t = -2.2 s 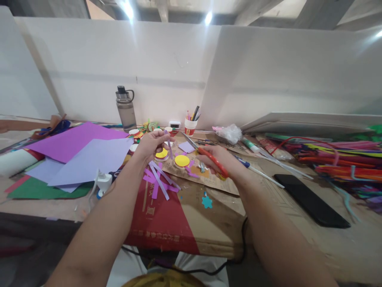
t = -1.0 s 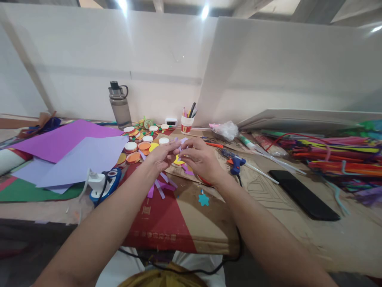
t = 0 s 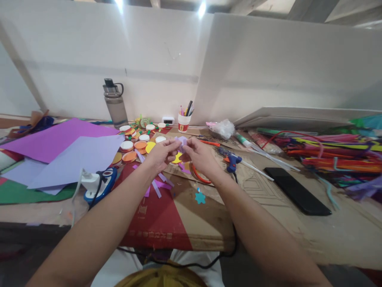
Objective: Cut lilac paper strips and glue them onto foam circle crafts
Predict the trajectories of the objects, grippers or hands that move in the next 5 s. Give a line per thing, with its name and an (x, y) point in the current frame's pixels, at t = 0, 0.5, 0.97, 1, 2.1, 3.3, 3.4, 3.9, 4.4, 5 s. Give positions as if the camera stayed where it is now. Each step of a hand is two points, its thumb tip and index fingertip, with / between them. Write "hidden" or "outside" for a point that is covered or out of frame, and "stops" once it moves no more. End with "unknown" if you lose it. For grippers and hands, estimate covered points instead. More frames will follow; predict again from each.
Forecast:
left hand: (183, 143)/(179, 146) (184, 143)/(180, 145) (179, 138)/(175, 140) (179, 138)/(174, 140) (184, 142)/(182, 144) (185, 143)/(185, 145) (185, 143)/(186, 145) (186, 143)/(186, 146) (184, 141)/(184, 144) (178, 136)/(179, 141)

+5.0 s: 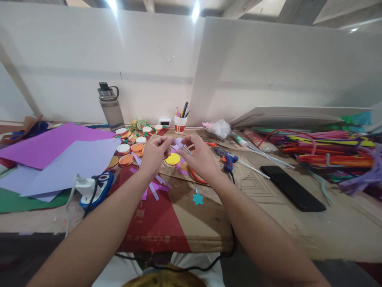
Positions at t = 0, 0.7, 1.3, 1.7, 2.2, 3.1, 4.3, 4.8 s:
left hand: (174, 138)/(175, 143) (175, 139)/(173, 143) (174, 138)/(175, 143) (176, 139)/(177, 143) (176, 139)/(174, 136) (177, 139)/(178, 142) (182, 142)/(181, 152) (179, 142)/(178, 148)
right hand: (179, 150)/(181, 145) (184, 143)/(185, 142) (184, 147)/(185, 146) (181, 145)/(182, 147) (185, 141)/(185, 143) (179, 144)/(180, 149) (189, 138)/(188, 139) (179, 146)/(179, 148)

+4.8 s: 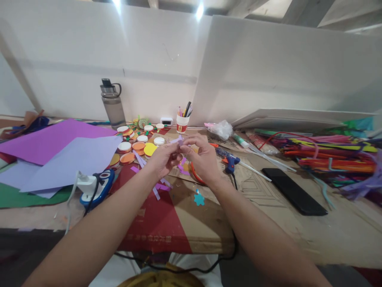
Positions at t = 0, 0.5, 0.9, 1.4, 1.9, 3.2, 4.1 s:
left hand: (183, 142)/(181, 147) (179, 138)/(176, 142) (179, 137)/(176, 140) (178, 137)/(176, 138) (179, 138)/(176, 140) (182, 140)/(180, 144) (183, 140)/(183, 142)

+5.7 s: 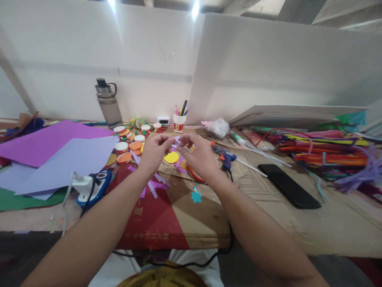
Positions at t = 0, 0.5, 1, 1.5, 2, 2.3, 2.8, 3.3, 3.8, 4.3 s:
red and yellow scissors: (192, 171) (192, 171) (188, 164) (171, 157) (161, 162) (163, 161) (166, 161) (168, 162) stops
lilac paper strip: (177, 140) (159, 135) (156, 134) (148, 127) (149, 126) (152, 127) (157, 129) stops
left hand: (176, 138)/(174, 141) (159, 130)/(157, 135) (154, 129)/(152, 135) (144, 122)/(145, 128) (146, 123)/(146, 127) (148, 124)/(149, 129) (153, 128)/(155, 132) stops
right hand: (178, 147)/(179, 143) (181, 147)/(182, 141) (192, 169)/(193, 162) (173, 167)/(171, 153) (163, 170)/(163, 168) (164, 169)/(163, 164) (166, 168)/(166, 166) (167, 167)/(167, 168) (167, 168)/(169, 173) (167, 169)/(169, 173)

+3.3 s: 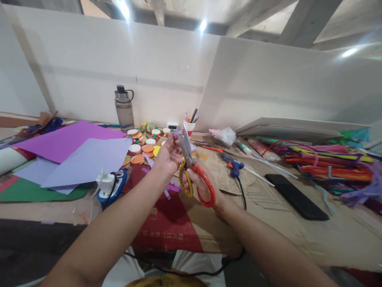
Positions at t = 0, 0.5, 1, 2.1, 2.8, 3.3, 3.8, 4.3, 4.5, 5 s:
red and yellow scissors: (190, 163) (189, 164) (189, 164) (189, 167) (190, 169) (202, 162) (205, 168) (221, 188) stops
lilac paper strip: (177, 133) (177, 134) (177, 134) (178, 134) (178, 135) (179, 138) (186, 159) (183, 157) (186, 157) (189, 164)
left hand: (172, 133)/(174, 136) (174, 133)/(175, 136) (174, 132)/(176, 135) (174, 131)/(180, 136) (175, 132)/(178, 136) (176, 135)/(175, 138) (187, 159)/(184, 161) (185, 154)/(182, 158) (187, 155)/(183, 157) (185, 148)/(180, 155)
right hand: (186, 169)/(184, 170) (186, 170)/(186, 175) (186, 170)/(187, 174) (192, 174)/(186, 171) (188, 174)/(187, 178) (196, 161)/(199, 164) (206, 170)/(211, 167) (185, 155)/(184, 156) (184, 160)/(186, 161) (190, 170)/(192, 173)

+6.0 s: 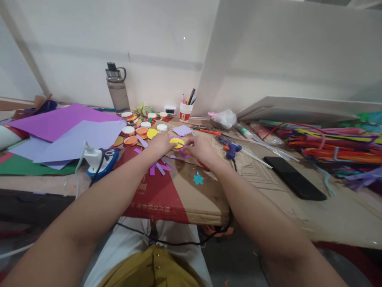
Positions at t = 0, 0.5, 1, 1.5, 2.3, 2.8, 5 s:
yellow foam circle craft: (177, 143) (177, 137) (177, 124) (173, 121) (174, 128) (174, 131) (169, 124)
blue hot glue gun: (231, 147) (231, 147) (231, 147) (231, 147) (231, 147) (231, 147) (226, 115)
left hand: (177, 145)/(170, 144) (179, 141)/(172, 136) (177, 131)/(169, 125) (172, 121)/(171, 118) (173, 130)/(172, 123) (175, 131)/(174, 126) (171, 123)/(167, 118)
right hand: (185, 148)/(185, 150) (186, 139)/(185, 142) (187, 133)/(186, 134) (188, 131)/(188, 133) (186, 149)/(183, 152) (184, 146)/(184, 150) (220, 126)/(225, 123)

